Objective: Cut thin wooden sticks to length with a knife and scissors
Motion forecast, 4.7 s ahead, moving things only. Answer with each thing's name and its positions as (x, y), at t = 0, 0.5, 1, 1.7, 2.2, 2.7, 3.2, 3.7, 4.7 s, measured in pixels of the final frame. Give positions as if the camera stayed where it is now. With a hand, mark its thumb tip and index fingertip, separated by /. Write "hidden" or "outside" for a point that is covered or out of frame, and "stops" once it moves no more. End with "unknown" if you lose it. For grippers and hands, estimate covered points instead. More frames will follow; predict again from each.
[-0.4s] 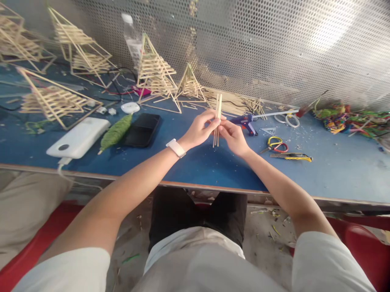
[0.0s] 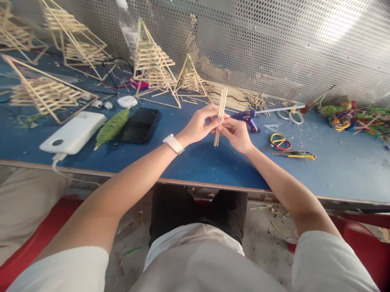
left hand: (225, 121)/(228, 120) (225, 123)/(228, 123) (226, 125)/(227, 124) (226, 124)/(228, 123) (225, 122)/(228, 122) (224, 121)/(228, 123) (225, 121)/(228, 125) (223, 122)/(223, 122) (223, 125)/(221, 130)
right hand: (219, 128)/(214, 125) (218, 129)/(213, 128) (218, 129)/(212, 129) (216, 133)/(214, 130) (214, 134)/(212, 132) (215, 134)/(212, 133) (214, 133)/(211, 133) (222, 128)/(227, 111) (233, 113)/(229, 121)

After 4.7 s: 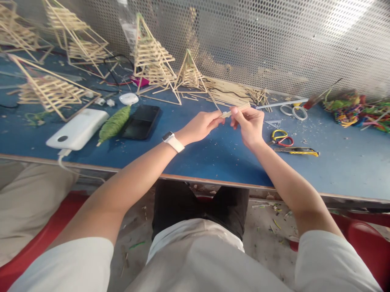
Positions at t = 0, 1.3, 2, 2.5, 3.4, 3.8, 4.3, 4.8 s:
bunch of thin wooden sticks: (224, 116) (237, 117) (242, 130) (215, 142) (216, 142) (214, 146) stops
left hand: (223, 120)/(222, 126) (221, 132)/(226, 132) (212, 150)/(224, 138) (211, 139)/(214, 139) (202, 137)/(199, 143) (199, 140)/(203, 145) (197, 143)/(200, 146) (197, 143)/(199, 147)
right hand: (233, 108)/(229, 116) (229, 113)/(236, 124) (237, 126)/(241, 132) (229, 142)/(226, 149) (220, 146)/(215, 142) (222, 146)/(216, 150) (221, 145)/(214, 149) (220, 145)/(214, 148)

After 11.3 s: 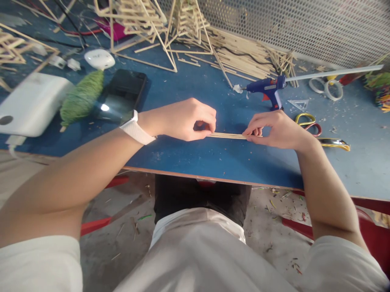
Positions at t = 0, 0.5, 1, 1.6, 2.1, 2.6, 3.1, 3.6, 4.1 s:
bunch of thin wooden sticks: (227, 135) (228, 135) (235, 136) (236, 137) (235, 137) (234, 137) (228, 135) (223, 135) (222, 135)
yellow utility knife: (330, 143) (330, 143) (330, 143) (330, 143) (330, 143) (329, 143) (242, 137) (239, 135) (238, 135)
left hand: (210, 134)/(209, 138) (215, 136)/(215, 141) (214, 135)/(212, 142) (215, 137)/(214, 142) (214, 136)/(214, 142) (213, 135)/(213, 142) (213, 134)/(212, 142) (212, 125)/(212, 128) (215, 135)/(210, 140)
right hand: (246, 139)/(245, 139) (245, 140)/(245, 141) (231, 214)/(213, 219) outside (321, 136)/(323, 131) (314, 146)/(309, 139) (240, 137)/(231, 140) (241, 136)/(229, 139) (237, 136)/(229, 139)

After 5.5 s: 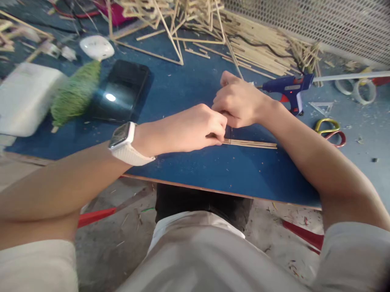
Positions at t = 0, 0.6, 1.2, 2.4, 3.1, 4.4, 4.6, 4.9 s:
yellow utility knife: (232, 130) (233, 133) (233, 136) (232, 131) (239, 120) (231, 126) (232, 119) (271, 114)
right hand: (222, 113)/(227, 118) (220, 113)/(228, 118) (219, 115)/(227, 121) (220, 118)/(224, 121) (231, 103)/(237, 107) (212, 119)/(227, 120) (224, 104)/(235, 106) (261, 80)/(280, 85)

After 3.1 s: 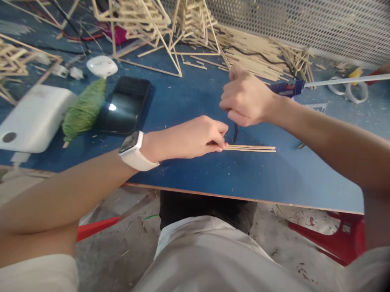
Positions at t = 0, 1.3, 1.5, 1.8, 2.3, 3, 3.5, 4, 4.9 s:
bunch of thin wooden sticks: (244, 148) (243, 147) (243, 147) (241, 147) (242, 147) (241, 147) (239, 161) stops
thin wooden stick: hidden hidden hidden hidden hidden (242, 146) (226, 85) (261, 78) (266, 87)
yellow utility knife: (236, 130) (229, 134) (230, 128) (260, 131) (351, 164) outside stops
red and yellow scissors: (322, 137) (322, 137) (322, 137) (322, 137) (322, 137) (331, 146) hidden (265, 137) (268, 151)
left hand: (224, 146)/(220, 156) (221, 144)/(219, 156) (223, 145)/(217, 157) (223, 148)/(218, 158) (221, 149)/(223, 155) (223, 143)/(220, 149) (213, 99)/(218, 97) (231, 112)/(230, 109) (240, 121)/(235, 119)
right hand: (228, 111)/(234, 114) (211, 126)/(225, 126) (222, 111)/(232, 113) (255, 89)/(272, 94) (348, 145)/(345, 151) (334, 145)/(321, 137) (306, 97)/(293, 98) (247, 132)/(245, 133) (243, 141)/(243, 142)

